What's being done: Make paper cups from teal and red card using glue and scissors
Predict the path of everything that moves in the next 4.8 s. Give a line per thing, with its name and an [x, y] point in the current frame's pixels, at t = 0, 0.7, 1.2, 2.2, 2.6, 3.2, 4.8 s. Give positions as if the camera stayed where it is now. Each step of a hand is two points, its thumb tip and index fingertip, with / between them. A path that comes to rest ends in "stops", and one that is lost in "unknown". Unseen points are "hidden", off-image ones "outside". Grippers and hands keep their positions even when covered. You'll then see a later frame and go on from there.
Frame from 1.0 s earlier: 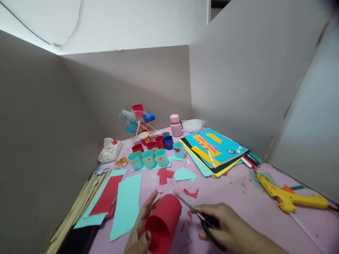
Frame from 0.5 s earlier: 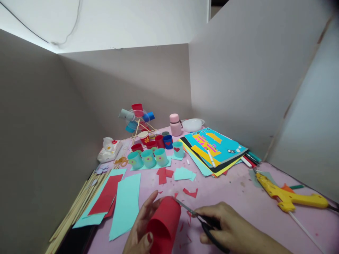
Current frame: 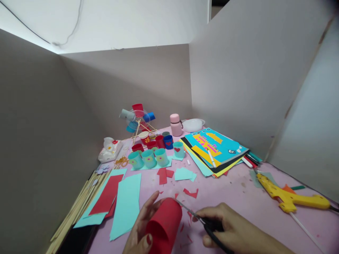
black-handled scissors: [201, 221] [201, 221] [202, 221] [202, 220] [201, 218] [202, 219] [205, 201]
right hand: [204, 247]/[201, 241] [201, 246]/[197, 238] [201, 245]/[201, 242] [204, 244]/[198, 238] [203, 243]/[198, 238] [203, 243]/[202, 240] [197, 220]/[194, 200]

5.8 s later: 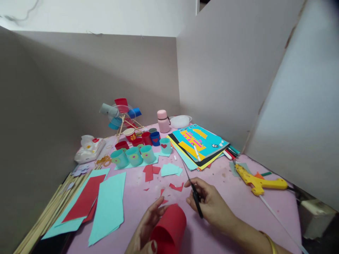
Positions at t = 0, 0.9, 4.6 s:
red paper cup: hidden [169, 226] [169, 219]
black-handled scissors: [193, 189] [183, 208] [184, 202]
right hand: [187, 203]/[183, 190] outside/[170, 204] [176, 243]/[173, 195]

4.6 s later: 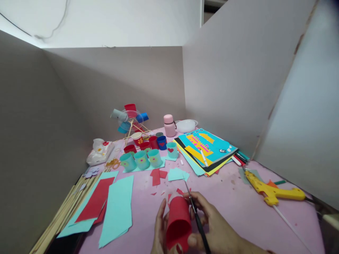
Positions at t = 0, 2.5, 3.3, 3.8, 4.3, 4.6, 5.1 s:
red paper cup: [178, 224] hidden hidden [152, 225] [158, 234] [168, 240] [155, 238]
black-handled scissors: [193, 207] [190, 219] [186, 223] [187, 224] [188, 226] stops
right hand: [187, 249]/[182, 199] [189, 240]/[189, 238] [191, 236]/[179, 238] [189, 243]/[178, 238] unknown

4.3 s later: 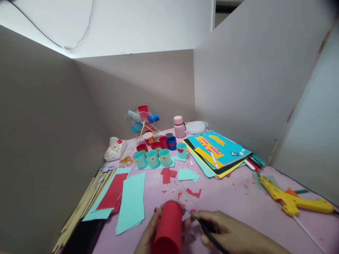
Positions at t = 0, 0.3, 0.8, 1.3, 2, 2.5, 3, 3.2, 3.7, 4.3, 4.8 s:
red paper cup: [169, 227] [179, 233] [167, 230] [174, 237] [176, 239] [176, 240] [176, 241] [176, 241] [176, 239] [168, 236] [187, 233]
black-handled scissors: [199, 223] [199, 225] [199, 224] [199, 225] [199, 227] [199, 228] [199, 229] [199, 229] [199, 225] [199, 222] [202, 216]
left hand: [165, 207]/[176, 205] [171, 209]/[183, 213] [167, 207]/[173, 212] [174, 212]/[180, 216] [176, 212]/[186, 225] [178, 213]/[188, 219] [180, 215]/[189, 230] [179, 214]/[190, 225] [179, 212]/[187, 222] [172, 210]/[181, 219] [171, 210]/[178, 206]

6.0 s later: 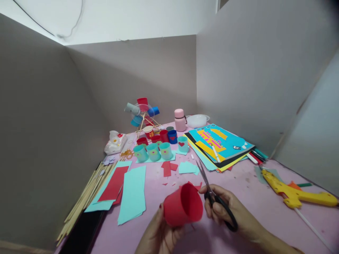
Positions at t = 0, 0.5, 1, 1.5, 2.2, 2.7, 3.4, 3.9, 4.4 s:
red paper cup: [183, 205] [177, 222] [197, 219] [198, 219] [177, 220] [188, 213] [192, 213] [167, 198] [184, 185]
black-handled scissors: [209, 192] [208, 196] [210, 195] [211, 193] [210, 196] [205, 194] [202, 197] [211, 184] [210, 182]
left hand: [168, 203]/[178, 196] [166, 199]/[186, 208] [176, 210]/[182, 199] [179, 214]/[182, 196] [179, 209]/[186, 202] [170, 200]/[175, 194] [188, 220]/[182, 196] [172, 200]/[177, 197] [199, 195]/[189, 184]
right hand: [212, 204]/[200, 195] [209, 210]/[198, 201] [207, 213]/[199, 199] [204, 212]/[200, 196] [204, 211]/[200, 199] [206, 208]/[196, 200] [196, 217]/[197, 204] [208, 182]/[201, 187] [206, 180]/[200, 184]

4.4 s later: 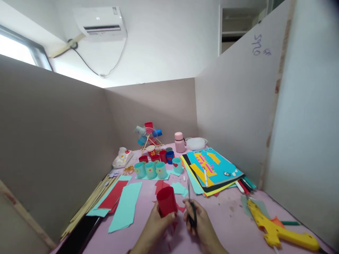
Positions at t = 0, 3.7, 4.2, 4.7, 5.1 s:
red paper cup: [167, 202] [163, 161] stops
black-handled scissors: [190, 203] hidden [184, 207] [183, 206] [195, 196]
left hand: [177, 212]/[173, 202] [167, 166]/[167, 165] [181, 190]/[183, 190] [178, 191]/[179, 190] [173, 204]/[171, 200]

